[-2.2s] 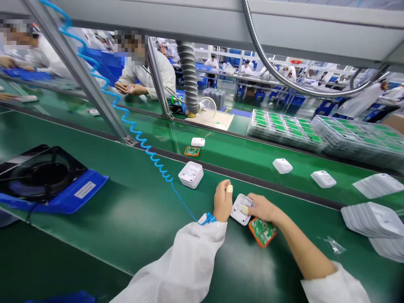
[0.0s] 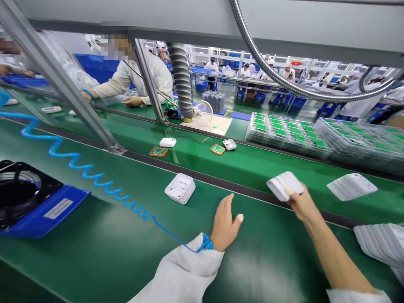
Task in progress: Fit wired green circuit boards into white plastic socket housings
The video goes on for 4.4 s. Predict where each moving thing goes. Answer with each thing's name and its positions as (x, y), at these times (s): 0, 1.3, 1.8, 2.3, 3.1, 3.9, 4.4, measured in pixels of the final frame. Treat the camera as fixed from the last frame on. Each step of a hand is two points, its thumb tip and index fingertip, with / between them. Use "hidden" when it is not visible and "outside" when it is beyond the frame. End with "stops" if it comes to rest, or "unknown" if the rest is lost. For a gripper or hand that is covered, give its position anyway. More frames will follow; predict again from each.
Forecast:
small stack of white socket housings: (284, 185) hidden (204, 195) stops
stack of white socket housings: (357, 185) (357, 185) (320, 175) (306, 184) (232, 263) (142, 178) (150, 183)
stack of white socket housings: (338, 189) (338, 189) (338, 189) (338, 189) (287, 171) (268, 209) (243, 246)
right hand: (286, 189)/(290, 179) (301, 196)/(310, 184) (309, 180)/(326, 167) (295, 191)/(306, 176) (282, 173)/(292, 165) (271, 212)/(274, 191) (251, 245)/(252, 213)

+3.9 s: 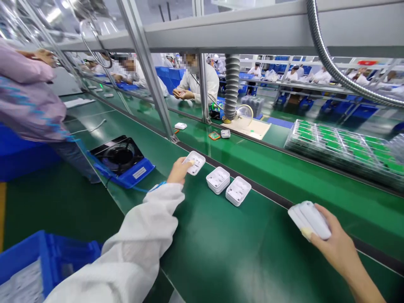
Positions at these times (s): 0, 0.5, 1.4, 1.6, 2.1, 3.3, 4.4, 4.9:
stack of white socket housings: (194, 162) (198, 168) (204, 176) (204, 176) (204, 175) (204, 169) stops
stack of white socket housings: (309, 221) (280, 242) (204, 163) (208, 165) (207, 165) stops
wired green circuit board with orange rim: hidden hidden hidden hidden hidden outside outside (388, 233)
right hand: (310, 227)/(316, 206) (283, 250)/(286, 221) (256, 247)/(250, 235) (258, 226)/(255, 216) (240, 188)/(240, 184) (274, 227)/(270, 226) (281, 230)/(275, 223) (382, 232)/(398, 234)

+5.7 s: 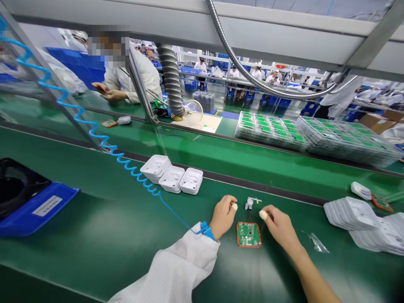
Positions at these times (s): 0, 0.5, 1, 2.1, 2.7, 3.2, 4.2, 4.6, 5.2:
wired green circuit board with orange rim: (249, 235) (249, 235) (238, 238) (237, 245) (237, 242) (249, 245) (260, 250) (259, 253) (270, 226)
white socket housing: hidden hidden hidden hidden (200, 176) (236, 206) (245, 226) (246, 228) (244, 222)
left hand: (233, 206)/(237, 203) (244, 212)/(243, 212) (243, 215)/(245, 215) (242, 216)/(245, 217) (204, 186)/(206, 185) (228, 201)/(230, 199) (244, 219)/(245, 212) (243, 219)/(249, 216) (240, 210)/(244, 210)
right hand: (262, 213)/(261, 214) (262, 209)/(259, 206) (258, 216)/(254, 217) (251, 217)/(246, 217) (247, 220)/(251, 221) (250, 220)/(249, 218) (254, 219)/(247, 216) (251, 218)/(250, 216) (247, 223)/(244, 224)

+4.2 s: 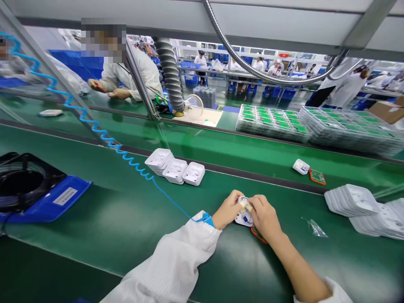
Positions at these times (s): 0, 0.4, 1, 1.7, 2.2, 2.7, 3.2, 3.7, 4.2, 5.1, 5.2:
wired green circuit board with orange rim: (259, 233) (258, 235) (268, 211) (268, 211) (268, 211) (268, 211) (268, 211) (268, 211) (266, 218) (259, 240) (254, 243)
white socket housing: (245, 212) (245, 214) (241, 209) (240, 208) (239, 208) (237, 204) (237, 204) (235, 206) (237, 207) (240, 214) (240, 214)
left hand: (244, 205)/(245, 200) (243, 205)/(249, 203) (240, 198)/(244, 198) (240, 198)/(244, 197) (239, 199)/(245, 197) (233, 194)/(238, 192) (234, 196)/(241, 191) (234, 196)/(240, 191) (234, 196)/(242, 191) (240, 199)/(246, 199) (241, 200)/(247, 202)
right hand: (253, 206)/(247, 203) (251, 205)/(250, 204) (246, 210)/(244, 211) (247, 208)/(244, 210) (248, 209)/(245, 212) (244, 209)/(243, 205) (245, 209)/(245, 211) (242, 207)/(243, 208) (242, 207)/(245, 206) (245, 213)/(243, 206) (245, 213)/(244, 207)

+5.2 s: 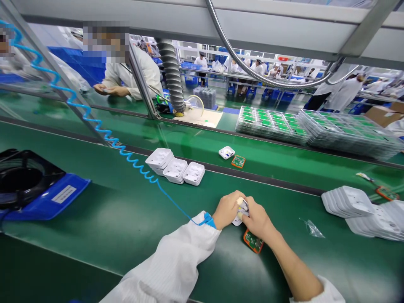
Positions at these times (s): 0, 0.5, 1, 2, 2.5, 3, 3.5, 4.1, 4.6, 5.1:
wired green circuit board with orange rim: (254, 241) (243, 140) stops
white socket housing: (241, 211) (235, 142) stops
white socket housing: hidden hidden (194, 170) (222, 189) stops
left hand: (241, 200)/(246, 202) (229, 190)/(232, 188) (208, 180)/(206, 172) (250, 222)/(256, 213) (243, 213)/(248, 207) stops
right hand: (244, 213)/(243, 207) (275, 180)/(278, 176) (251, 194)/(248, 190) (247, 197)/(242, 192) (249, 198)/(243, 193) (249, 198)/(243, 193) (249, 198)/(243, 193) (249, 197)/(243, 193) stops

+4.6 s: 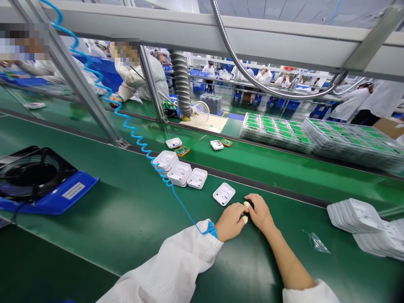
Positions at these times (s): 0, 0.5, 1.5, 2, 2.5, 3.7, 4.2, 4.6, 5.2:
left hand: (244, 219)/(249, 216) (244, 219)/(248, 215) (243, 210)/(246, 213) (243, 211)/(245, 212) (242, 210)/(244, 213) (245, 214)/(245, 213) (244, 216)/(246, 215) (245, 215)/(246, 213) (229, 196)/(232, 192)
right hand: (250, 205)/(245, 200) (248, 203)/(245, 199) (245, 207)/(242, 204) (245, 205)/(242, 204) (245, 207)/(242, 204) (243, 208)/(241, 205) (243, 211)/(241, 206) (243, 210)/(241, 206) (250, 202)/(246, 198)

